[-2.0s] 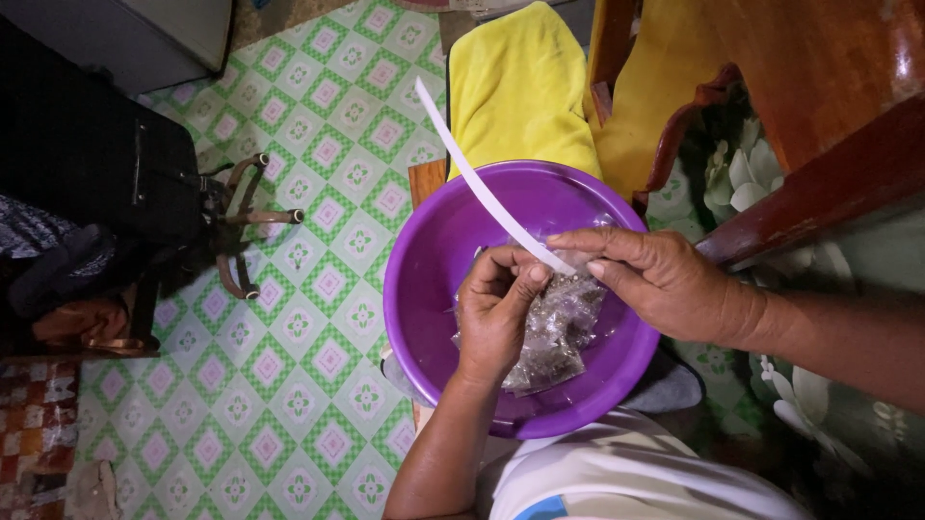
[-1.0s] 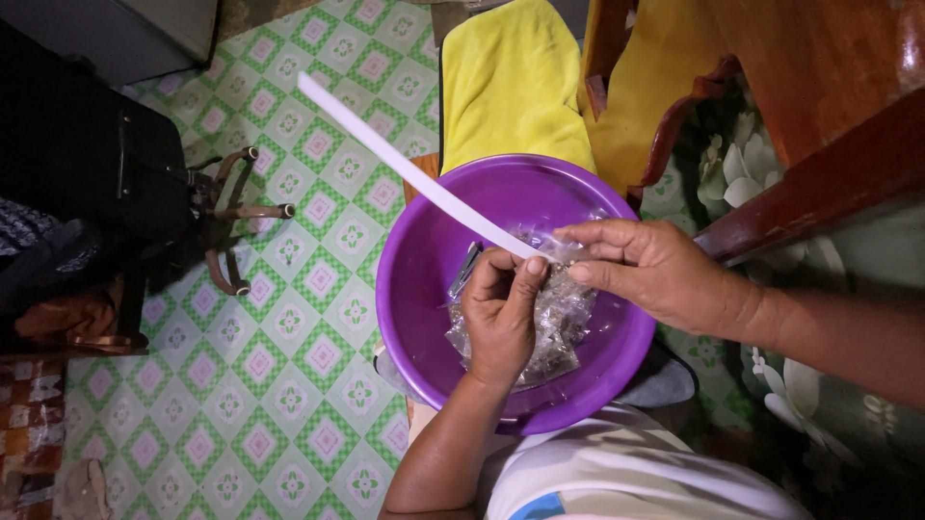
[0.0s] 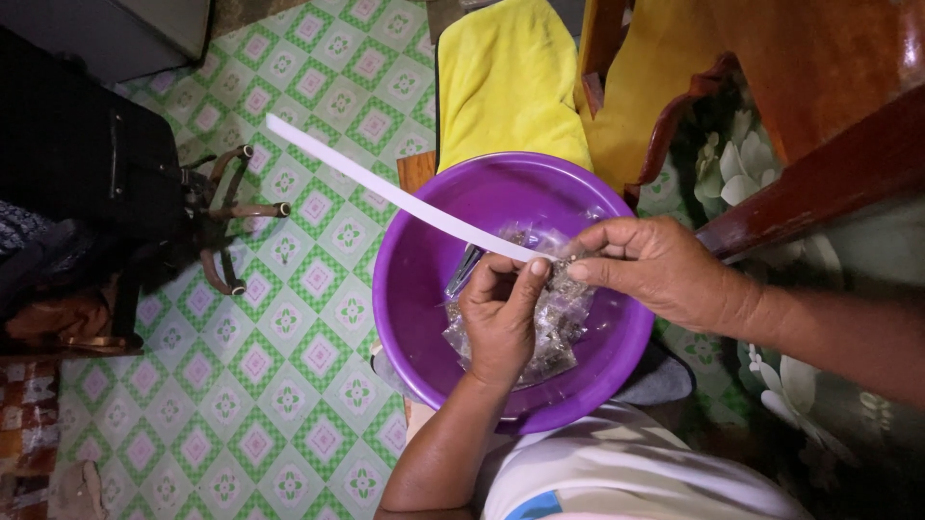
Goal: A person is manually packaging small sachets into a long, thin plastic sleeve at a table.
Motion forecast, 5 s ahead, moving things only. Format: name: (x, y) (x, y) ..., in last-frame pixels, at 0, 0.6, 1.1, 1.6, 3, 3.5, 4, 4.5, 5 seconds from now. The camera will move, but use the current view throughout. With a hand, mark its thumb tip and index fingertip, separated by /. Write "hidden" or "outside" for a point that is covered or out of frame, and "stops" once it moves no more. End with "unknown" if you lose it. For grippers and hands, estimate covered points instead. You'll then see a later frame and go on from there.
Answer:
long white strip: (405, 201) (413, 198) (401, 200) (438, 186) (405, 212) (392, 224) (404, 227) (409, 229) (402, 243)
small clear sachet of spice: (567, 260) (572, 258) (573, 252) (583, 245) (583, 254) (574, 259) (572, 262) (584, 277) (587, 284)
small metal stapler: (464, 270) (464, 270) (473, 262) (479, 257) (514, 272) (531, 273) (531, 274) (537, 285) (540, 297)
left hand: (547, 261)/(537, 266) (557, 264)/(546, 269) (535, 283)/(532, 258) (491, 280)/(463, 268) (530, 290)/(506, 271) (545, 289)/(526, 267) (543, 290)/(528, 274) (554, 300)/(542, 280) (548, 310)/(541, 295)
right hand: (572, 268)/(562, 254) (574, 265)/(567, 252) (576, 262)/(571, 245) (579, 253)/(574, 239) (573, 261)/(567, 249) (573, 266)/(564, 261) (569, 268)/(565, 261) (563, 299)/(551, 251) (564, 305)/(569, 283)

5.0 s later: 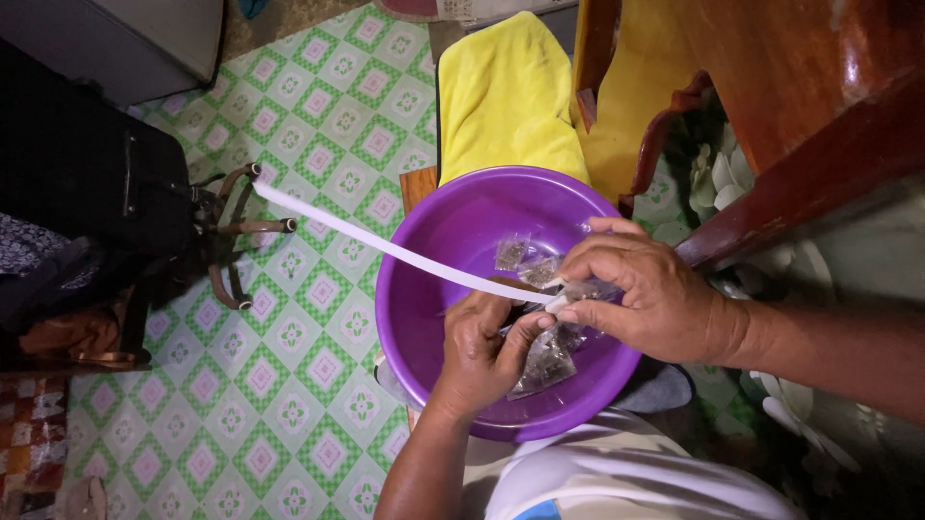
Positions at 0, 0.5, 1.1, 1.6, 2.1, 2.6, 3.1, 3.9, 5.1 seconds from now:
long white strip: (402, 254) (416, 246) (455, 212) (446, 224) (451, 198) (457, 201) (461, 199) (484, 194) (475, 194)
small clear sachet of spice: (581, 292) (571, 275) (585, 261) (586, 263) (594, 251) (599, 249) (599, 247) (600, 244) (593, 251)
small metal stapler: (535, 305) (528, 290) (489, 274) (503, 283) (474, 257) (481, 262) (476, 264) (476, 264) (462, 275)
left hand: (543, 317)/(536, 303) (537, 306)/(521, 290) (503, 284)/(479, 264) (520, 301)/(505, 274) (487, 274)/(463, 261) (475, 272)/(467, 271) (459, 267)/(455, 279) (469, 293)/(472, 297) (457, 326)/(462, 310)
right hand: (559, 312)/(563, 291) (569, 293)/(544, 254) (568, 279)/(561, 251) (568, 287)/(563, 265) (573, 270)/(567, 247) (574, 271)/(570, 248) (578, 269)/(570, 248) (587, 257)/(585, 248) (581, 272)/(571, 248)

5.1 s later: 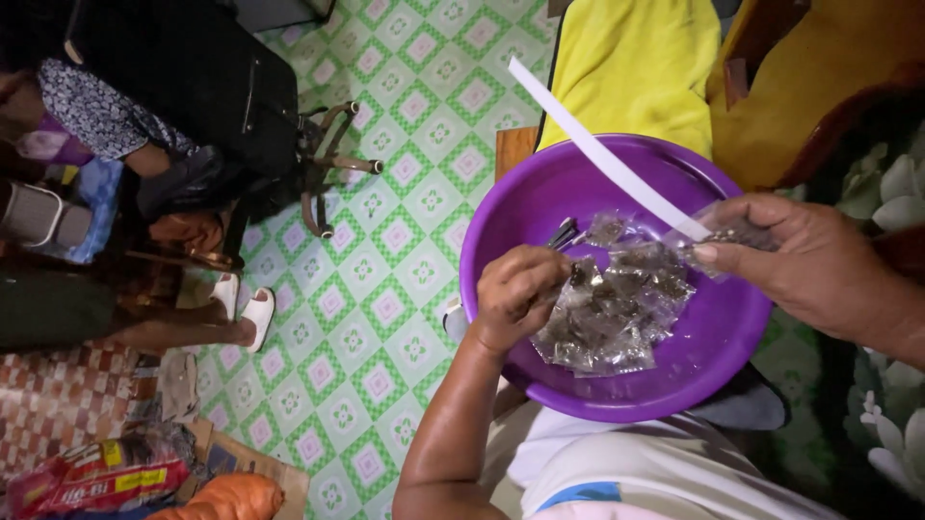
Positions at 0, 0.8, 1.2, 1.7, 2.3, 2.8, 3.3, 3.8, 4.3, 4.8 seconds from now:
long white strip: (598, 155) (590, 164) (607, 184) (599, 222) (612, 191) (613, 187) (610, 184) (600, 182) (555, 178) (533, 179)
small clear sachet of spice: (723, 238) (720, 235) (683, 235) (682, 250) (703, 245) (704, 243) (706, 245) (700, 242) (706, 251) (691, 251)
small clear sachet of spice: (578, 274) (585, 280) (617, 269) (653, 271) (646, 258) (649, 258) (647, 259) (648, 263) (651, 267) (655, 266)
left hand: (556, 288)/(563, 272) (556, 298)/(567, 292) (579, 283)/(597, 275) (642, 290)/(653, 289) (585, 276)/(637, 256) (591, 283)/(639, 254) (614, 288)/(630, 245) (625, 271)/(620, 265) (630, 261)/(604, 232) (638, 254)/(626, 249)
right hand: (701, 258)/(695, 231) (695, 260)/(694, 205) (680, 271)/(663, 261) (665, 290)/(666, 278) (668, 277)/(676, 271) (670, 273)/(673, 267) (670, 272)/(671, 267) (669, 273)/(665, 264) (686, 269)/(667, 230) (684, 267)/(671, 234)

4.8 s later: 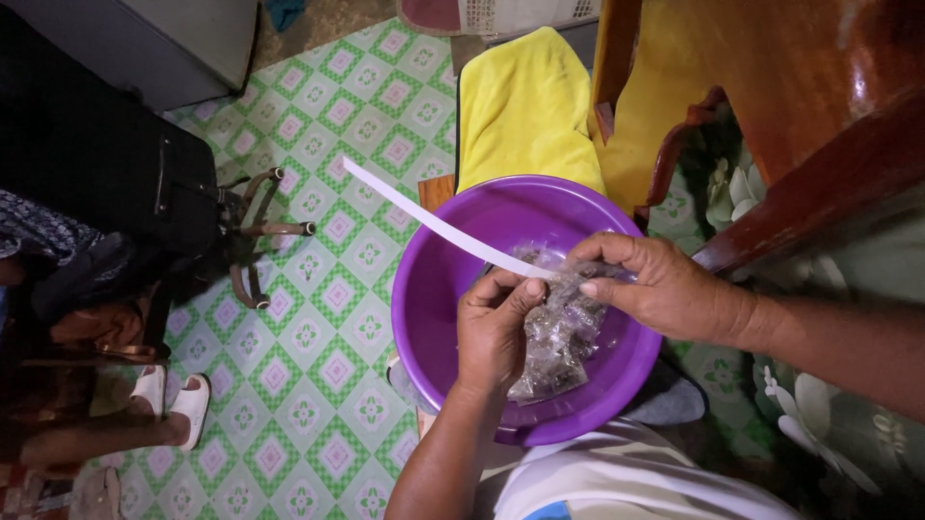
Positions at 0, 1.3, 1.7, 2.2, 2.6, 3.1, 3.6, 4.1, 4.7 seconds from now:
long white strip: (442, 228) (419, 229) (446, 217) (420, 222) (404, 227) (410, 226) (438, 214) (478, 194) (454, 229)
small clear sachet of spice: (561, 289) (571, 294) (572, 292) (572, 288) (570, 288) (569, 291) (573, 287) (572, 271) (585, 289)
left hand: (543, 282)/(534, 278) (555, 282)/(542, 280) (556, 281)/(547, 278) (563, 287)/(555, 286) (564, 290)/(555, 291) (564, 292)/(555, 294) (569, 288)/(558, 283) (530, 284)/(529, 263) (559, 295)/(554, 294)
right hand: (585, 286)/(568, 259) (578, 285)/(569, 264) (577, 284)/(571, 268) (571, 295)/(566, 272) (570, 298)/(569, 281) (572, 298)/(569, 281) (579, 289)/(575, 276) (583, 278)/(578, 261) (593, 287)/(589, 276)

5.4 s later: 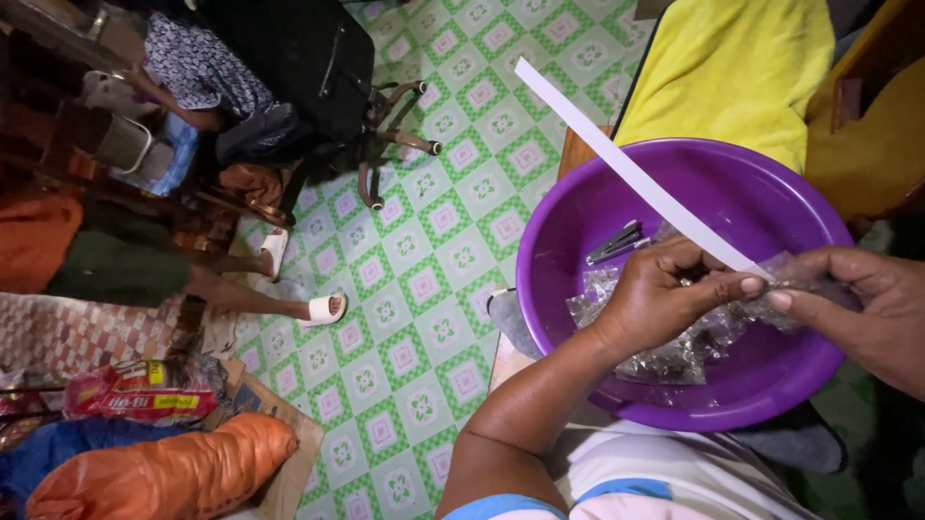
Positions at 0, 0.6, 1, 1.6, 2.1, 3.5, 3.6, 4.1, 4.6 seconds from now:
long white strip: (632, 173) (601, 175) (603, 149) (653, 138) (654, 139) (555, 215) (542, 222) (577, 196) (601, 197)
small clear sachet of spice: (798, 277) (765, 282) (767, 269) (796, 270) (793, 267) (781, 287) (782, 287) (769, 283) (768, 289)
small clear sachet of spice: (773, 292) hidden hidden (763, 272) (759, 270) hidden hidden hidden hidden
small metal stapler: (616, 243) hidden hidden (634, 233) (634, 207) (750, 267) (753, 268) (748, 276) (747, 295)
left hand: (749, 287)/(735, 288) (724, 296)/(712, 284) (713, 309)/(702, 267) (617, 251)/(606, 229) (639, 228)/(622, 211) (742, 302)/(729, 261) (740, 301)/(731, 271) (737, 295)/(727, 273) (732, 307)/(721, 296)
right hand: (777, 295)/(771, 281) (746, 294)/(749, 280) (740, 286)/(741, 267) (776, 277)/(770, 260) (770, 273)/(769, 259) (768, 291)/(759, 277) (764, 291)/(759, 279) (741, 310)/(764, 258) (725, 308)/(735, 279)

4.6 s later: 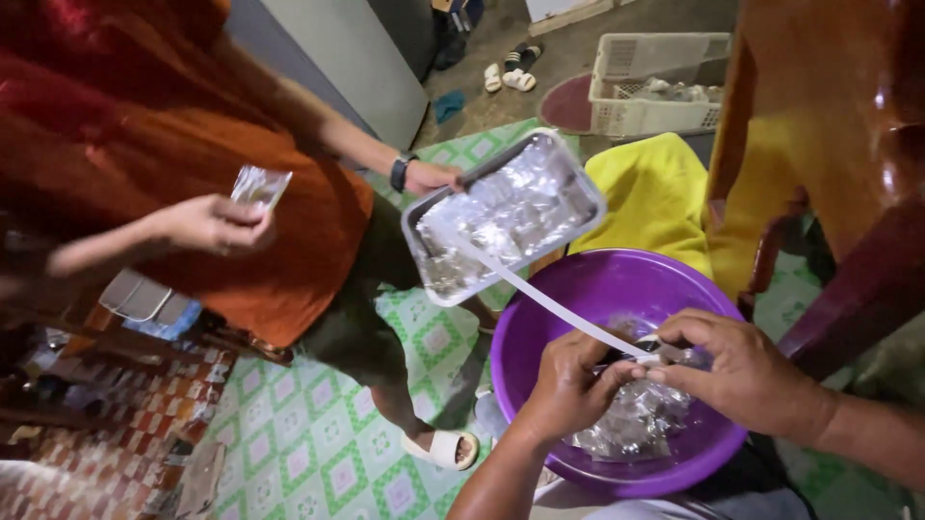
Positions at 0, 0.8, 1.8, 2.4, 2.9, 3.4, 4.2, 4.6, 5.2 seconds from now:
long white strip: (538, 296) (531, 305) (608, 205) (618, 175) (645, 171) (656, 190) (662, 204) stops
small clear sachet of spice: (676, 354) (666, 373) (698, 318) (703, 303) (708, 286) stops
small metal stapler: (633, 348) (619, 371) hidden hidden hidden hidden hidden hidden hidden
left hand: (639, 364)/(633, 359) (635, 386)/(632, 376) unknown
right hand: (651, 374)/(652, 349) (659, 395)/(634, 347) (675, 332)/(678, 301) (682, 306)/(687, 280) (689, 288)/(694, 266) (693, 295)/(695, 273) stops

